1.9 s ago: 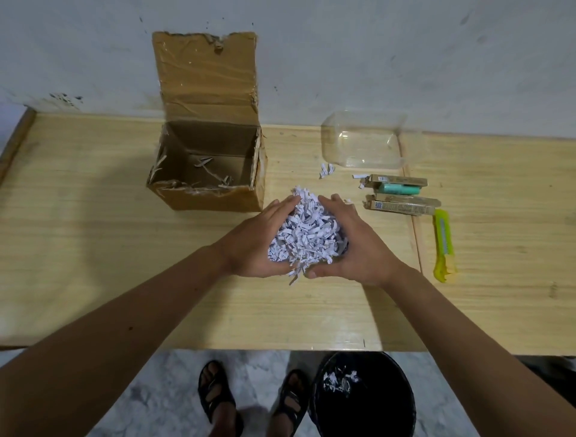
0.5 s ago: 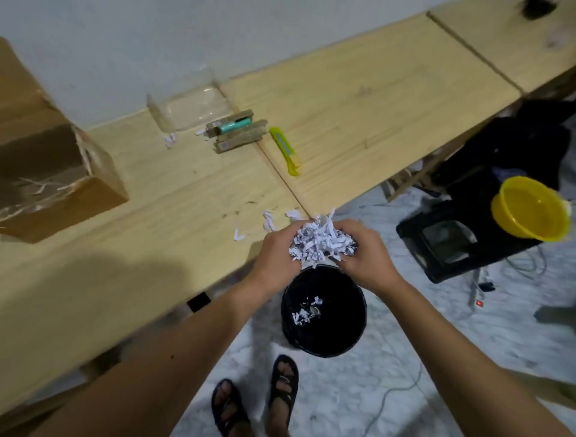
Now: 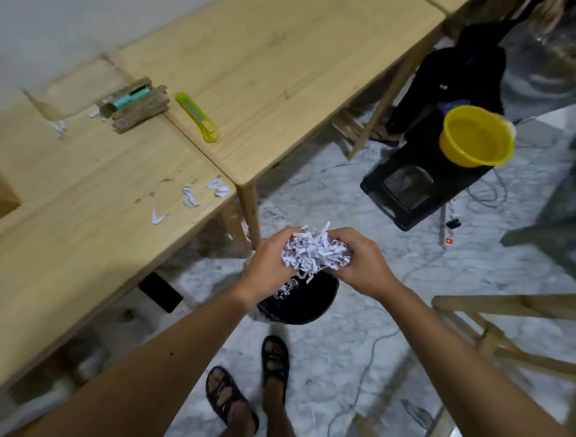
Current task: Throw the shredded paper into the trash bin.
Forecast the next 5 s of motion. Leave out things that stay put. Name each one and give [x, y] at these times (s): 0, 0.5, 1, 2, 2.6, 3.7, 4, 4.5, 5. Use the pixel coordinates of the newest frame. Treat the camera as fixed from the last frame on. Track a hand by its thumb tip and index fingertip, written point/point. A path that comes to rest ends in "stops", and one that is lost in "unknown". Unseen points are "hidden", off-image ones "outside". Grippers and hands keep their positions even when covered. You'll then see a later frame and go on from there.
bunch of shredded white paper: [314, 252] [291, 281] stops
loose white paper strips: [190, 196] [190, 196] [190, 196] [173, 216] [294, 252] hidden hidden hidden hidden
left hand: [300, 266]/[304, 230] [302, 265]/[299, 227] [227, 207]/[225, 182] [109, 202]/[73, 180] [109, 201]/[74, 180] [102, 200]/[67, 180] stops
right hand: [319, 266]/[323, 240] [318, 263]/[319, 242] [268, 218]/[268, 205] [182, 230]/[168, 223] [278, 253]/[277, 253] [160, 188]/[155, 183] [170, 190]/[174, 191] [284, 239]/[265, 230] [295, 250]/[291, 247]

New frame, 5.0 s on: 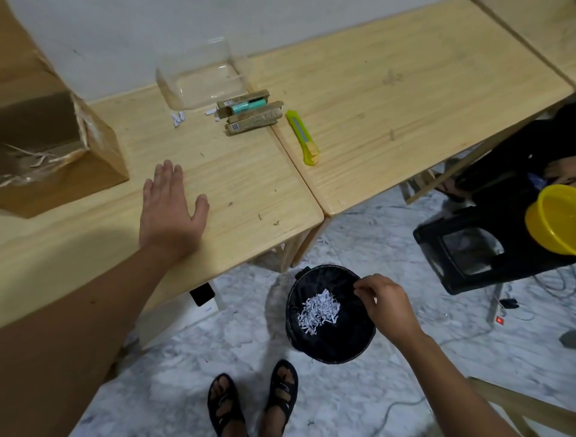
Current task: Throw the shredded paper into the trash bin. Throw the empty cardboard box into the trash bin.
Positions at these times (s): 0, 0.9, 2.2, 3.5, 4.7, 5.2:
small clump of paper shreds: [178, 118] [178, 118] hidden [354, 302] hidden hidden
left hand: [200, 195]/[174, 167] [198, 195]/[177, 168] [197, 193]/[176, 167] [196, 194]/[172, 169] [158, 207]/[148, 184] outside
right hand: [358, 293]/[355, 289] [191, 144]/[185, 124] [194, 143]/[192, 145] [361, 306]/[361, 297] [189, 199]/[188, 171] [35, 139]/[62, 93]

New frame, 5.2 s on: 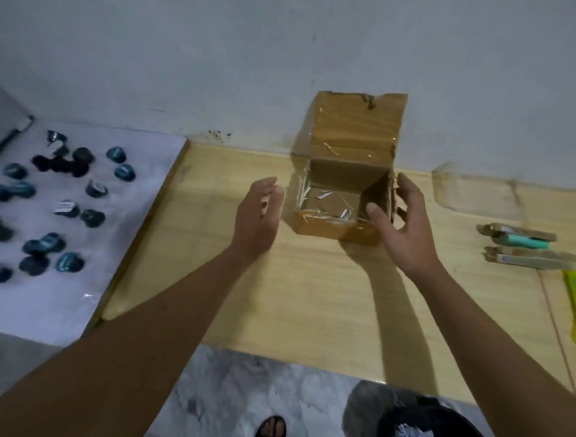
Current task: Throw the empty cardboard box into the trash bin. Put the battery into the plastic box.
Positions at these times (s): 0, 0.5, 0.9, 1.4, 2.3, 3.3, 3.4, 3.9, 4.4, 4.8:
brown cardboard box: [346, 198] [346, 200] [346, 203] [396, 222] outside outside stops
teal battery with cardboard battery packs: [524, 247] [524, 247] [524, 247] [524, 247] [524, 247] [524, 247] [524, 247] [518, 247] [501, 250] [500, 226]
left hand: [279, 189]/[278, 183] [283, 145]/[318, 156] [314, 193]/[309, 169] [372, 202]/[367, 183] outside outside [529, 318]/[522, 293] [388, 251]/[378, 224] [390, 249]/[378, 218] [391, 249]/[379, 218]
right hand: [369, 205]/[397, 176] [415, 157]/[386, 164] [371, 196]/[387, 174] [456, 224]/[472, 209] outside outside outside [520, 263]/[537, 230] [498, 266]/[505, 232] [500, 245]/[504, 207]

